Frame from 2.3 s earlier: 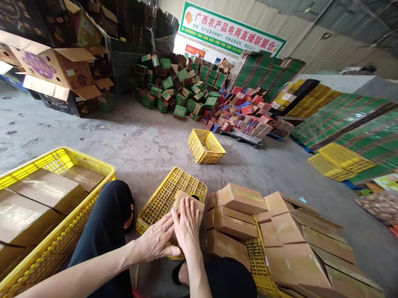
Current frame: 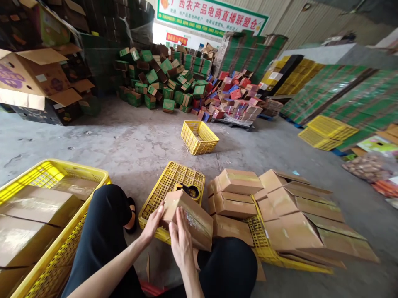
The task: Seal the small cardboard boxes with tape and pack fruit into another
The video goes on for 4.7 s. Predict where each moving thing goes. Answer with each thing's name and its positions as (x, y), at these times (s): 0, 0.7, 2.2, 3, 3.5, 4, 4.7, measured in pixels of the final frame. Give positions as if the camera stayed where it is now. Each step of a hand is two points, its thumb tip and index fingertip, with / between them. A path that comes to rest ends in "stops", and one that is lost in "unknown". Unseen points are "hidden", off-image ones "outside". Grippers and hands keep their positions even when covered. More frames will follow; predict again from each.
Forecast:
small taped cardboard box: (188, 219) (178, 218) (174, 213) stops
left hand: (160, 205)/(163, 200) (163, 222)/(161, 204) (178, 215)/(179, 202) (165, 213)/(163, 196) (173, 244)/(172, 216) (161, 222)/(157, 204) (173, 209)/(174, 204)
right hand: (171, 222)/(177, 207) (191, 230)/(200, 220) (159, 220)/(163, 204) (187, 214)/(196, 206) (171, 236)/(171, 217) (179, 231)/(191, 217) (181, 207)/(180, 207)

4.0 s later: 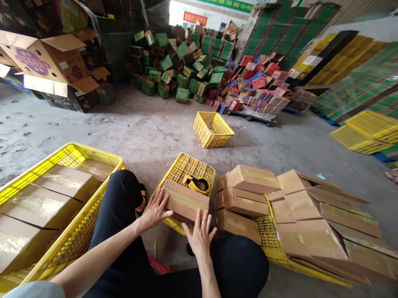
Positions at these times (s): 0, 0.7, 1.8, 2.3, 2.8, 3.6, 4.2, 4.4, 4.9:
small taped cardboard box: (185, 204) (184, 204) (185, 203) (186, 201) (187, 195) (185, 203) (182, 205) stops
left hand: (171, 212)/(168, 194) (183, 201)/(184, 196) (179, 202)/(183, 193) (176, 200)/(176, 195) (178, 204)/(178, 191) (173, 203)/(171, 188) (179, 212)/(181, 197) (171, 203)/(171, 190) (173, 202)/(170, 188)
right hand: (187, 222)/(200, 211) (191, 200)/(189, 200) (182, 202)/(182, 193) (192, 208)/(198, 201) unknown

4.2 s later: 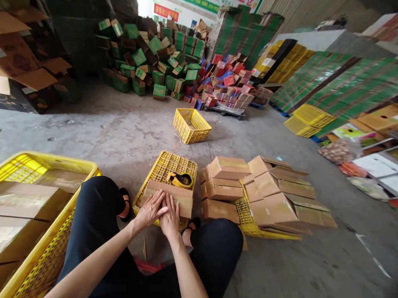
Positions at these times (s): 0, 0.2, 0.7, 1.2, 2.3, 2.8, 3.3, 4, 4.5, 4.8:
left hand: (165, 208)/(165, 192) (156, 201)/(155, 187) (158, 199)/(154, 186) (171, 208)/(168, 194) (159, 198)/(156, 187) (172, 212)/(170, 195) (169, 221)/(167, 202) (160, 213)/(156, 196) (159, 212)/(156, 195) (162, 218)/(162, 201)
right hand: (163, 208)/(164, 195) (179, 204)/(185, 196) (182, 205)/(191, 198) (165, 210)/(167, 197) (177, 202)/(181, 192) (176, 211)/(183, 200) (174, 218)/(176, 204) (177, 218)/(180, 203) (178, 214)/(180, 202) (166, 216)/(166, 201)

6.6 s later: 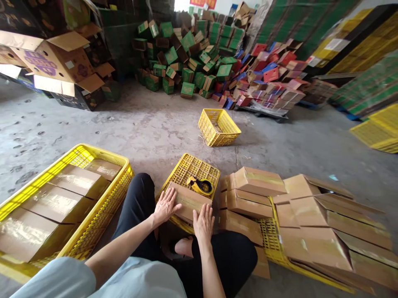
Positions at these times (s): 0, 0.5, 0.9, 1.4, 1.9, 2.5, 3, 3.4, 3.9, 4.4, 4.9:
left hand: (180, 206)/(177, 193) (185, 209)/(185, 196) (178, 206)/(177, 192) (171, 220)/(171, 202) (179, 223)/(181, 209) (172, 209)/(173, 196) (181, 205)/(178, 191) (183, 218)/(182, 201) (184, 225)/(183, 207) (176, 221)/(175, 202) (180, 221)/(180, 204)
right hand: (195, 211)/(204, 205) (179, 211)/(181, 198) (197, 210)/(204, 202) (191, 227)/(200, 218) (180, 225)/(181, 211) (185, 213)/(189, 202) (194, 212)/(201, 204) (183, 216)/(187, 205) (182, 223)/(184, 211) (192, 229)/(199, 219) (178, 222)/(180, 209)

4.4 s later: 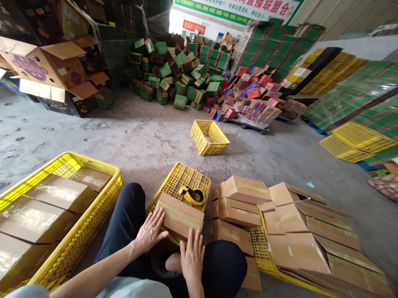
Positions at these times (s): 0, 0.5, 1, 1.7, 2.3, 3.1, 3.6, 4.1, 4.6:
left hand: (167, 232)/(166, 212) (171, 232)/(171, 214) (176, 225)/(175, 209) (173, 221)/(173, 204) (166, 230)/(165, 210) (169, 234)/(168, 214) (178, 218)/(177, 205) (168, 217)/(170, 202) (165, 208)/(168, 198)
right hand: (183, 240)/(191, 229) (169, 233)/(171, 220) (174, 226)/(179, 215) (190, 223)/(195, 214) (182, 236)/(190, 226) (176, 232)/(183, 221) (172, 220)/(175, 208) (193, 220)/(203, 215) (198, 221)/(207, 215)

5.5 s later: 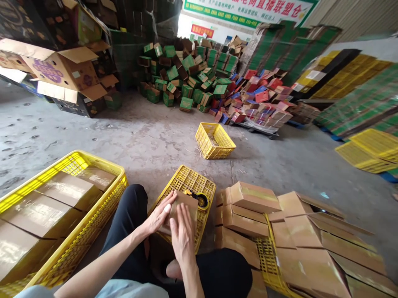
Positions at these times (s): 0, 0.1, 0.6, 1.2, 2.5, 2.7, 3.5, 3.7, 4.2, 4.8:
small taped cardboard box: (181, 215) (182, 217) (187, 220) (186, 221) (187, 222) (188, 222) (186, 223) (186, 223) (187, 220) (188, 220)
left hand: (170, 205)/(176, 194) (170, 209)/(176, 196) (179, 219)/(180, 198) (183, 226)/(185, 202) (180, 227)/(181, 202) (182, 233)/(183, 206) (175, 253)/(181, 222) (177, 247)/(181, 218) (182, 226)/(187, 207) (177, 216)/(179, 198)
right hand: (174, 220)/(182, 204) (183, 219)/(196, 208) (188, 227)/(202, 219) (188, 231)/(201, 218) (185, 229)/(199, 212) (179, 240)/(195, 222) (184, 246)/(193, 230) (188, 244)/(195, 228) (183, 226)/(185, 211) (177, 213)/(178, 199)

